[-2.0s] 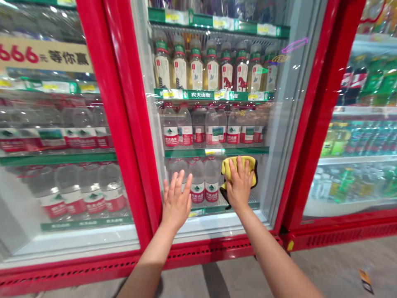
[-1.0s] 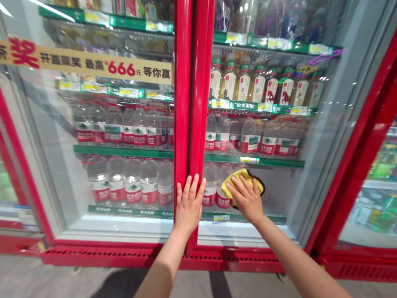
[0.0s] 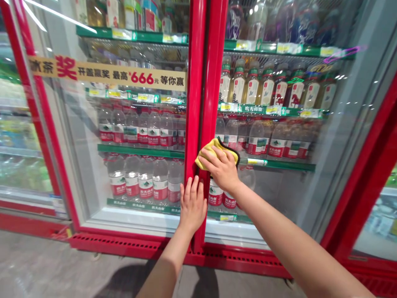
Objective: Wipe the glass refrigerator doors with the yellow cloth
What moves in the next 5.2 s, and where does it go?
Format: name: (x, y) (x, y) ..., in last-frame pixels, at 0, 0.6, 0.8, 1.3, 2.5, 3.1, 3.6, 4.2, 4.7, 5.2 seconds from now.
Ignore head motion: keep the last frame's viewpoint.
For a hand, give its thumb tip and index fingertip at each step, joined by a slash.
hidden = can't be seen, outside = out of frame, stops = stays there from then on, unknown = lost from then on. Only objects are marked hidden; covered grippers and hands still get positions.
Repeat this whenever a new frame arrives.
yellow cloth with black trim: (216, 156) (219, 146) (216, 184) (227, 157) (260, 166) (291, 176) (310, 177) (326, 183) (347, 179) (344, 172)
left hand: (204, 198)/(202, 182) (202, 195)/(196, 178) (197, 197)/(193, 179) (204, 193)/(200, 177) (226, 177)/(230, 159) (256, 170)/(262, 150) (270, 176)/(276, 155) (264, 181)/(272, 158) (265, 177)/(277, 155) (276, 174)/(289, 152)
right hand: (207, 166)/(197, 160) (210, 157)/(198, 149) (210, 195)/(199, 188) (218, 169)/(207, 163) (247, 173)/(241, 162) (277, 181)/(271, 168) (300, 183)/(292, 170) (320, 187)/(310, 176) (338, 188)/(343, 166) (340, 182)/(349, 158)

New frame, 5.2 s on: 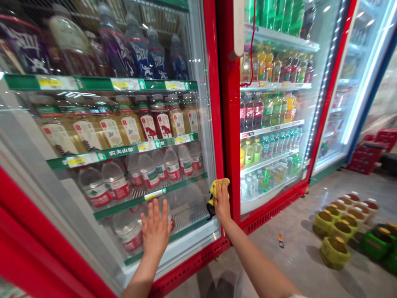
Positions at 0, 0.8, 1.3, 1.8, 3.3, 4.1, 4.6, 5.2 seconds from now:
yellow cloth with black trim: (218, 190) (216, 157) (206, 164) (209, 171) (171, 196) (105, 195) (73, 195) (41, 220)
left hand: (169, 219)/(166, 203) (180, 211)/(175, 190) (171, 212)/(167, 194) (159, 218)/(155, 198) (103, 248)/(101, 224) (62, 272)/(47, 246) (50, 284)/(29, 260) (42, 291)/(20, 268)
right hand: (219, 196)/(217, 179) (217, 168)/(215, 152) (206, 172)/(203, 160) (208, 180)/(202, 168) (165, 206)/(151, 205) (89, 215)/(73, 210) (62, 211)/(37, 209) (29, 245)/outside

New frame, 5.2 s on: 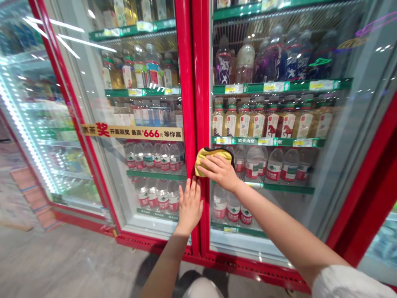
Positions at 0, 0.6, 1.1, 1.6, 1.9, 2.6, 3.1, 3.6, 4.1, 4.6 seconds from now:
yellow cloth with black trim: (213, 161) (208, 155) (218, 174) (223, 159) (229, 142) (268, 149) (295, 143) (316, 145) (332, 146) (358, 134)
left hand: (201, 199)/(199, 181) (197, 197)/(192, 178) (198, 185)/(196, 166) (201, 177)/(202, 159) (207, 166)/(207, 148) (222, 165)/(223, 147) (239, 166)/(243, 147) (255, 170)/(261, 149) (276, 179)/(280, 155) (286, 182)/(294, 158)
right hand: (207, 172)/(198, 169) (201, 165)/(195, 162) (209, 185)/(204, 177) (218, 169)/(207, 162) (222, 155)/(213, 147) (255, 158)/(249, 147) (280, 153)/(275, 142) (301, 154)/(296, 141) (319, 156)/(311, 144) (343, 141)/(335, 127)

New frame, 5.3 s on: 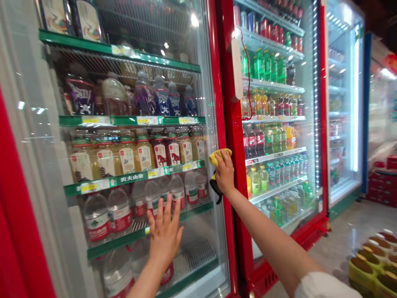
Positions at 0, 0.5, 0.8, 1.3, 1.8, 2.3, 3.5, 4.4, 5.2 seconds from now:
yellow cloth with black trim: (220, 160) (220, 172) (201, 166) (188, 165) (171, 160) (153, 163) (62, 183) (19, 167) (57, 172)
left hand: (186, 226)/(181, 201) (176, 228)/(171, 204) (169, 227)/(163, 204) (155, 230)/(146, 203) (117, 232)/(107, 206) (90, 244)/(86, 215) (70, 267)/(70, 233) (33, 287)/(61, 248) (29, 287)/(27, 250)
right hand: (218, 168)/(214, 155) (216, 179)/(207, 171) (193, 174)/(188, 163) (176, 176)/(173, 164) (159, 170)/(150, 160) (144, 175)/(130, 171) (34, 201)/(19, 206) outside (33, 191)/outside

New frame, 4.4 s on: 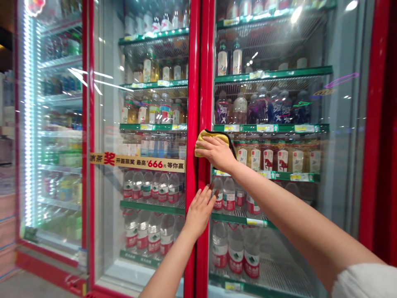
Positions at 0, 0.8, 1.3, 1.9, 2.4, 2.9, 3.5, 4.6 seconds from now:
yellow cloth with black trim: (214, 144) (223, 150) (239, 148) (262, 163) (293, 145) (317, 145) (346, 160) (362, 118)
left hand: (208, 209)/(218, 195) (208, 208)/(213, 188) (213, 181)/(211, 163) (226, 180)/(226, 163) (234, 187)/(238, 169) (260, 182)/(262, 162) (278, 177)/(280, 158) (293, 185)/(298, 162)
right hand: (204, 155)/(196, 154) (214, 158)/(205, 150) (230, 159)/(221, 153) (250, 168)/(243, 161) (278, 148)/(274, 136) (301, 148)/(295, 136) (328, 160)/(320, 148) (357, 124)/(351, 108)

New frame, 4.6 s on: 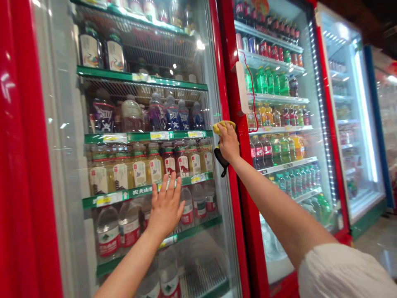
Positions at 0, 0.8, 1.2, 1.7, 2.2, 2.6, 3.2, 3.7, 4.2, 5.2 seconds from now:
yellow cloth with black trim: (224, 132) (218, 197) (222, 203) (225, 143) (219, 125) (219, 128) (213, 121) (210, 131) (204, 130) (178, 161)
left hand: (186, 201)/(181, 178) (186, 197)/(182, 178) (184, 194)/(184, 177) (207, 166)/(208, 146) (202, 161)/(204, 142) (192, 156)/(198, 139) (163, 143)/(170, 128) (136, 155)/(152, 139) (121, 168)/(141, 147) (77, 185)/(94, 153)
right hand: (222, 137)/(218, 125) (213, 202)/(202, 195) (213, 208)/(203, 204) (226, 154)/(222, 141) (219, 139)/(216, 120) (219, 140)/(215, 121) (210, 133)/(199, 120) (206, 142)/(193, 132) (195, 141)/(184, 134) (172, 171)/(155, 173)

